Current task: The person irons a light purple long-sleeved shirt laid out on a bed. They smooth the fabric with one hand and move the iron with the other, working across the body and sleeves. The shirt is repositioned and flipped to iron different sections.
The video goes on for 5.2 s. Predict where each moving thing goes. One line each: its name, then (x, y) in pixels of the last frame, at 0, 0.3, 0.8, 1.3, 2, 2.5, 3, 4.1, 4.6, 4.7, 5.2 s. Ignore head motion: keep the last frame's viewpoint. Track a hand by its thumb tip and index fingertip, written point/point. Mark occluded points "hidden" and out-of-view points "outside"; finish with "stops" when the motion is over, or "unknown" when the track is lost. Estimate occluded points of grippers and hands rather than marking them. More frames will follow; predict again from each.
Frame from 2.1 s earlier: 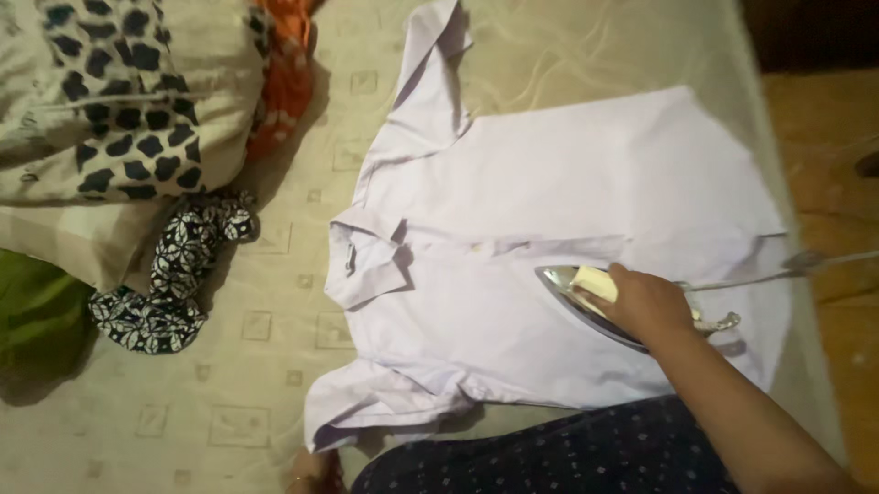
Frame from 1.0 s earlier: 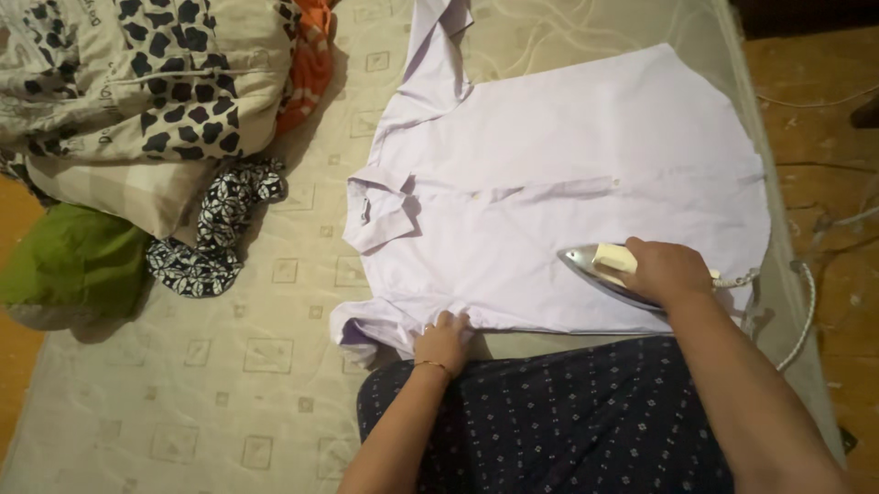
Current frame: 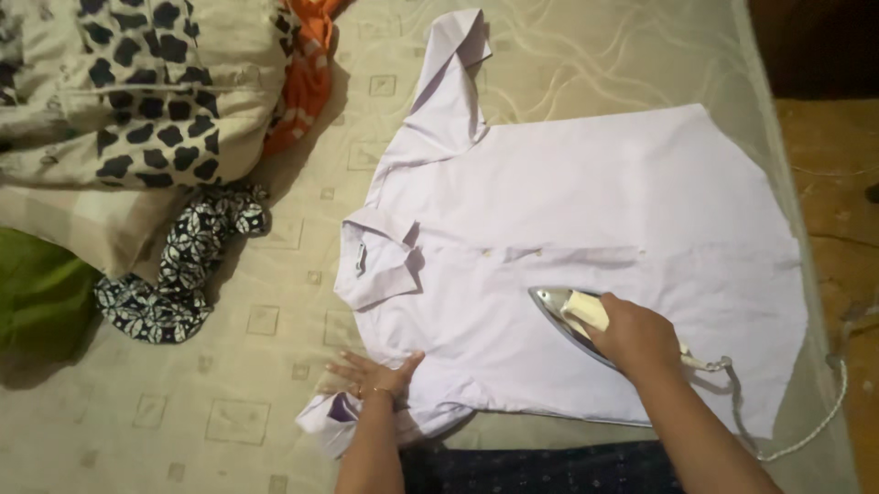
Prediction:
cream and silver clothes iron: (591, 324) (559, 324) (541, 327) (512, 310) (492, 294) (474, 296) (468, 297) (448, 294) (450, 293) (450, 295) (460, 311)
left hand: (424, 351)/(339, 351) (413, 347)/(382, 323) (416, 351)/(395, 317) stops
right hand: (588, 326)/(606, 314) (548, 334)/(562, 318) (528, 329)/(544, 309) (490, 305)/(522, 301) (466, 282)/(505, 286) (455, 281)/(485, 286) (451, 278)/(481, 283) (427, 283)/(458, 287) (423, 287)/(453, 288) (424, 294)/(454, 294) (433, 311)/(458, 293)

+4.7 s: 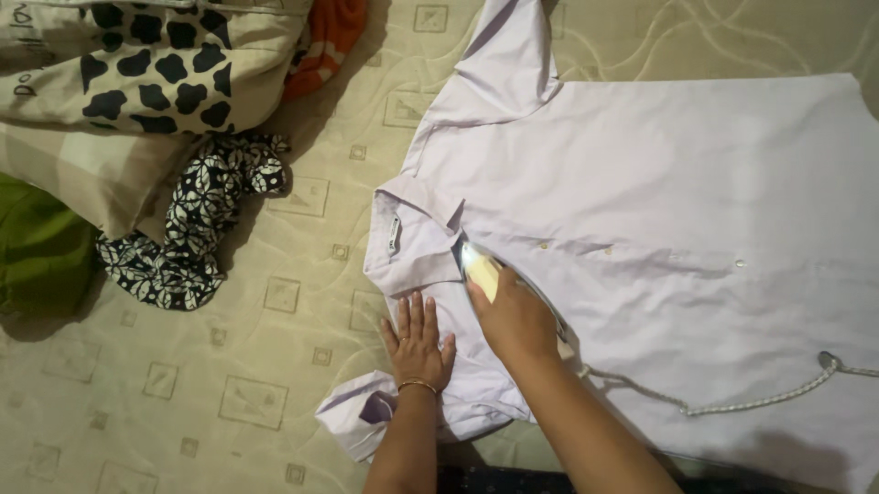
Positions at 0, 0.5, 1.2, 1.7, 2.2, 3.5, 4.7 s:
cream and silver clothes iron: (500, 288) (511, 309) (592, 295) (587, 302) (584, 311) (576, 308) (518, 301)
right hand: (470, 286)/(503, 285) (481, 308)/(509, 285) (575, 285)/(608, 286) (568, 285)/(608, 290) (565, 287)/(605, 294) (572, 315)/(601, 291) (501, 283)/(537, 281)

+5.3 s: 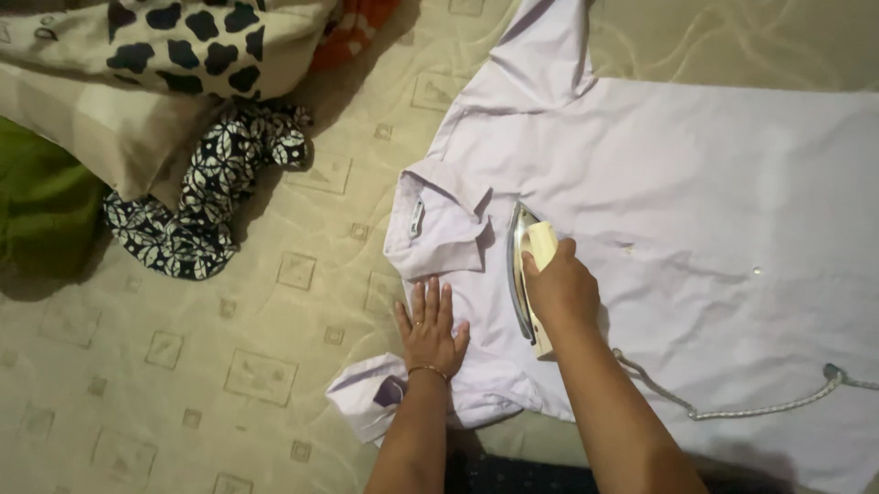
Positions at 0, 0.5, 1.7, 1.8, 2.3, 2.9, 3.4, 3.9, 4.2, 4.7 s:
cream and silver clothes iron: (537, 274) (536, 277) (625, 325) (697, 339) (691, 277) (686, 307) (683, 309) (682, 314) (678, 296) (786, 367)
right hand: (525, 258)/(560, 259) (523, 257)/(557, 257) (599, 330)/(625, 310) (669, 341)/(695, 323) (674, 252)/(711, 265) (676, 289)/(716, 283) (675, 298)/(707, 303) (674, 308)/(705, 307) (674, 290)/(699, 280) (782, 358)/(815, 358)

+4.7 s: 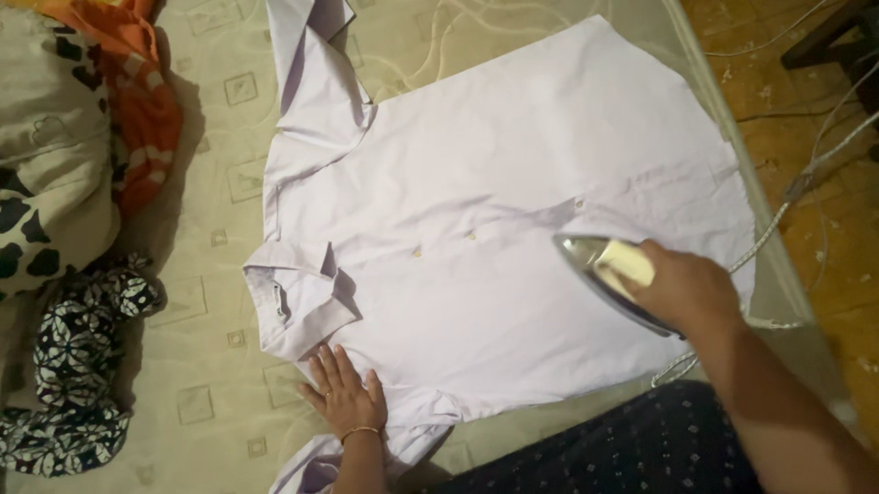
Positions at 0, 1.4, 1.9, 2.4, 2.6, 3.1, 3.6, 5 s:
cream and silver clothes iron: (625, 277) (640, 236) (635, 241) (712, 238) (736, 228) (710, 232) (707, 243) (532, 340)
right hand: (615, 273)/(642, 258) (639, 216)/(671, 215) (638, 225)/(668, 224) (715, 221)/(749, 215) (742, 196)/(779, 195) (717, 208)/(754, 201) (704, 218)/(741, 213) (545, 376)/(533, 343)

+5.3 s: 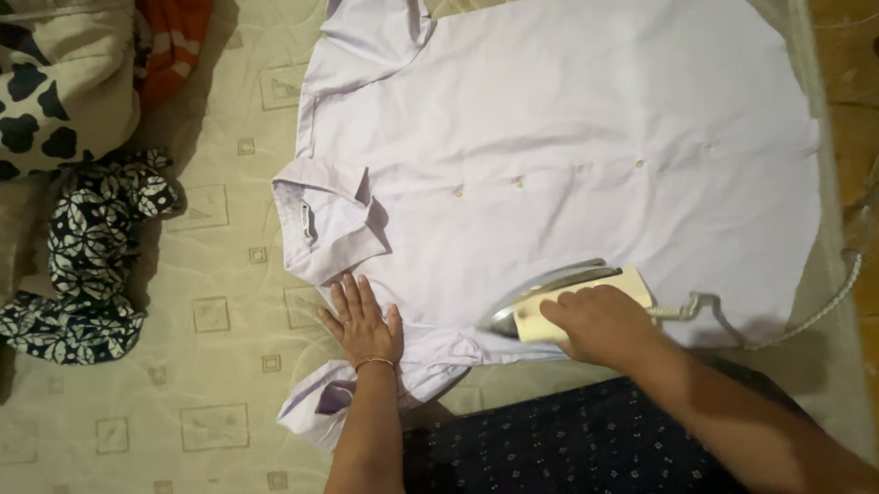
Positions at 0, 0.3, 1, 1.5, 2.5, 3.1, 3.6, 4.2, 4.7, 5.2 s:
cream and silver clothes iron: (560, 306) (547, 316) (516, 281) (593, 300) (642, 301) (587, 315) (660, 301) (602, 315) (658, 305) (673, 317)
left hand: (394, 306)/(359, 276) (394, 309)/(360, 278) (392, 307)/(358, 276) (393, 303)/(359, 271) (394, 301)/(360, 271) (383, 306)/(350, 283) (474, 367)/(472, 350) (449, 347)/(445, 345) (439, 339)/(438, 331) (435, 339)/(432, 329)
right hand: (559, 342)/(549, 313) (544, 356)/(532, 327) (510, 312)/(510, 289) (588, 341)/(574, 317) (611, 350)/(612, 313) (542, 369)/(562, 332) (611, 331)/(635, 297) (543, 346)/(571, 313) (609, 310)/(621, 304) (620, 316)/(641, 310)

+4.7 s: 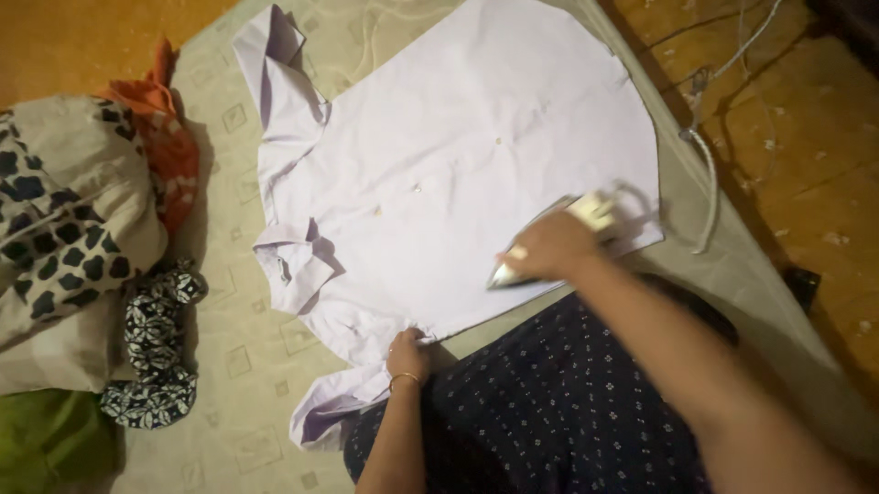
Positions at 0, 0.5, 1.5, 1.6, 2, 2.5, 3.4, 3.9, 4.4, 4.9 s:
cream and silver clothes iron: (547, 246) (557, 250) (572, 243) (595, 230) (565, 242) (619, 213) (587, 218) (511, 270) (598, 192) (507, 258)
right hand: (503, 260)/(526, 256) (510, 261)/(537, 254) (529, 259)/(561, 253) (556, 243)/(590, 241) (519, 263)/(541, 251) (574, 219)/(605, 218) (538, 228)/(564, 223) (453, 300)/(482, 289) (556, 171)/(586, 177) (456, 279)/(490, 275)

